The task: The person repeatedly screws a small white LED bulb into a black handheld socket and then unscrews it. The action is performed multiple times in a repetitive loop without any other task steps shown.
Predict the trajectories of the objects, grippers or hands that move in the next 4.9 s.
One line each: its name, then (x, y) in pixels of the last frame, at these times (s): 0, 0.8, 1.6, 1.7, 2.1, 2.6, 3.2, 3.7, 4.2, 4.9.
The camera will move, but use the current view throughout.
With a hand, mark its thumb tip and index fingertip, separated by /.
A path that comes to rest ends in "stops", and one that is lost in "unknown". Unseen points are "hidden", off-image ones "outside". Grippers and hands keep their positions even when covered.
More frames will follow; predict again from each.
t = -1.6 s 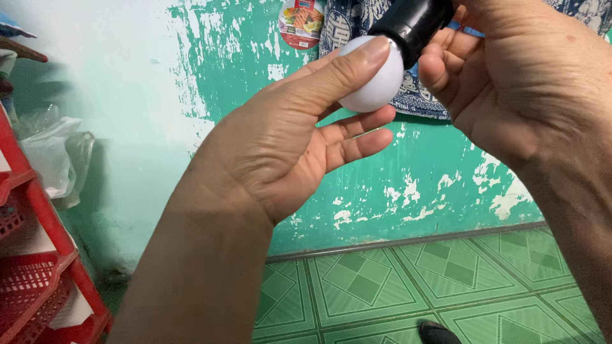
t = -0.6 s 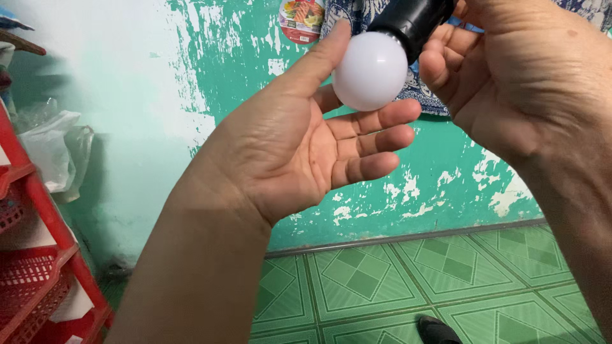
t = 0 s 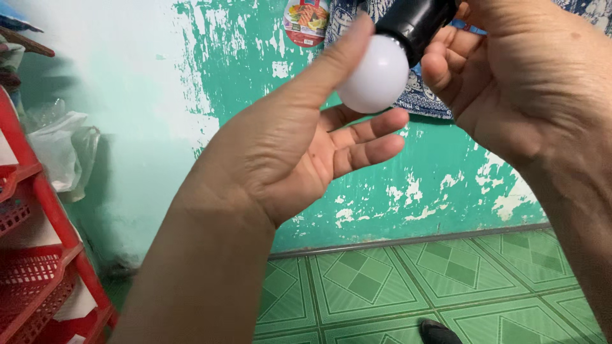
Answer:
small white LED bulb: (375, 74) (376, 81) (374, 77) (377, 76) (386, 78) (379, 77) (364, 72) (364, 71) (379, 78) (389, 87)
left hand: (352, 9)/(382, 61) (370, 28)/(386, 67) (350, 36)/(385, 74) (361, 29)/(389, 71) (382, 28)/(396, 62) (235, 14)/(241, 33) (417, 20)/(401, 55) (410, 20)/(393, 40) outside/(407, 56) (412, 6)/(415, 68)
right hand: outside/(453, 4) outside outside/(458, 6) outside/(456, 5) outside/(449, 6) outside/(454, 4) outside outside/(438, 3) outside/(441, 0) outside/(451, 16)

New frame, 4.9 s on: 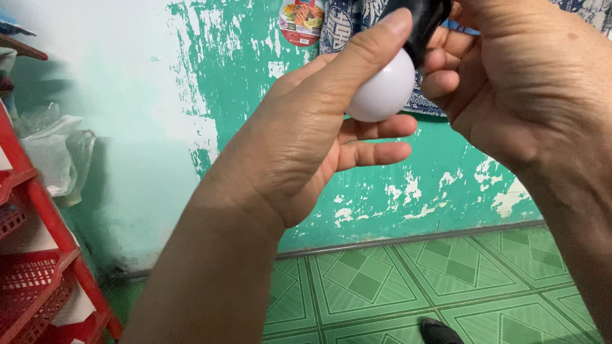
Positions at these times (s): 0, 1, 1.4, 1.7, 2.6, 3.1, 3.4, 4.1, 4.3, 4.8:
small white LED bulb: (382, 86) (386, 90) (382, 74) (382, 72) (381, 75) (381, 78) (378, 76) (375, 78) stops
black bulb socket: (421, 24) (355, 33) (349, 29) (347, 27) (343, 29) (346, 31) (344, 30) (340, 33) (336, 34) (342, 32)
left hand: (402, 4)/(409, 66) outside outside outside outside outside outside outside outside outside
right hand: outside/(444, 14) (408, 30)/(342, 78) (416, 16)/(337, 63) (420, 14)/(348, 70) (428, 48)/(336, 111) (409, 33)/(354, 103) (413, 30)/(354, 98) (420, 42)/(350, 104) (403, 48)/(362, 83) (420, 42)/(339, 89)

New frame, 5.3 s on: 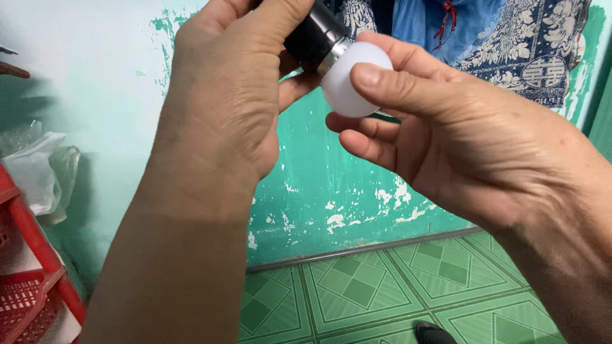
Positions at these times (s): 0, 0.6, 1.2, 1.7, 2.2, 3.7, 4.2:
small white LED bulb: (352, 76) (364, 83) (371, 80) (389, 96) (463, 151) (361, 87) (364, 79)
black bulb socket: (313, 33) (325, 37) (331, 34) (300, 27) (264, 29) (323, 43) (326, 36)
right hand: (368, 64)/(345, 51) (393, 34)/(353, 77) (423, 27)/(342, 84) (416, 68)/(378, 105) (491, 144)/(447, 168) (380, 60)/(364, 77) (381, 68)/(357, 76)

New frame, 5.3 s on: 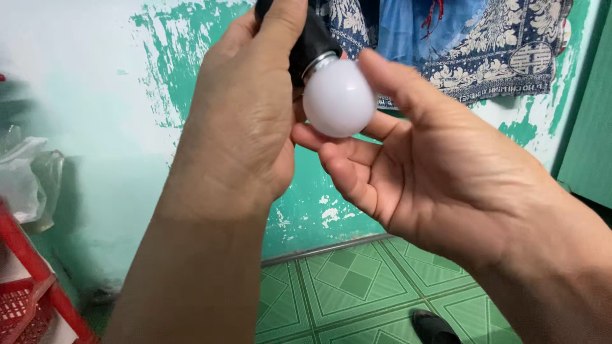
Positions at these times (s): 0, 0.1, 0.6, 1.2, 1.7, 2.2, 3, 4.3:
small white LED bulb: (338, 96) (338, 89) (320, 109) (295, 98) (306, 120) (229, 136) (234, 130) (352, 103)
black bulb socket: (311, 42) (312, 35) (309, 29) (318, 21) (354, 42) (367, 42) (374, 31) (363, 35)
left hand: outside/(312, 7) outside/(313, 2) outside/(334, 55) outside/(341, 22) (295, 47)/(327, 84) (202, 98)/(231, 120) (206, 99)/(255, 116) (345, 54)/(375, 89)
right hand: (377, 54)/(322, 102) (378, 43)/(317, 100) (319, 73)/(337, 132) outside/(351, 35) outside/(369, 23) outside/(371, 18) outside/(385, 10) outside

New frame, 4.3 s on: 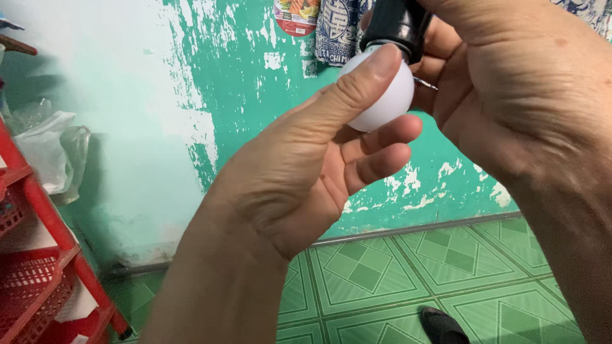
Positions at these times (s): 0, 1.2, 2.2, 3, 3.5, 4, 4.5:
small white LED bulb: (382, 92) (389, 80) (394, 88) (389, 90) (383, 102) (382, 54) (447, 82)
black bulb socket: (398, 23) (405, 15) (410, 21) (382, 21) (355, 36) (338, 15) (275, 1)
left hand: (384, 38)/(405, 80) (344, 32)/(407, 78) (334, 56)/(410, 97) (393, 45)/(408, 79) outside/(360, 27) outside outside
right hand: outside outside outside outside/(371, 26) outside/(333, 55) outside/(350, 45) (488, 57)/(446, 92)

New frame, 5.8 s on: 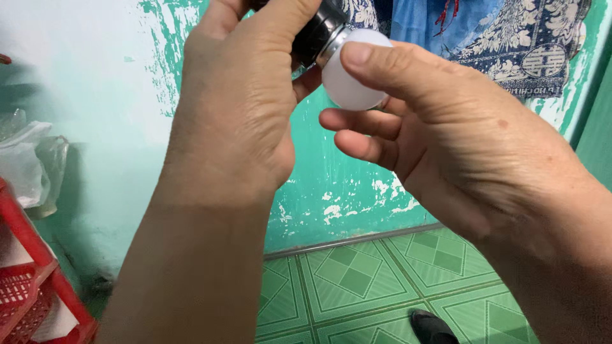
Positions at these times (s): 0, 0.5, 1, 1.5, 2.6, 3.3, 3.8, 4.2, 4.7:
left hand: outside outside outside outside (316, 17)/outside (312, 5)/(326, 13) (312, 6)/(331, 15) (316, 2)/(330, 7) (329, 8)/(344, 27)
right hand: (364, 47)/(337, 72) (373, 35)/(345, 89) (357, 69)/(335, 79) (381, 44)/(353, 66) (378, 44)/(357, 59) (386, 32)/(360, 57) (405, 17)/(368, 47) (409, 18)/(370, 42) (403, 22)/(373, 48)

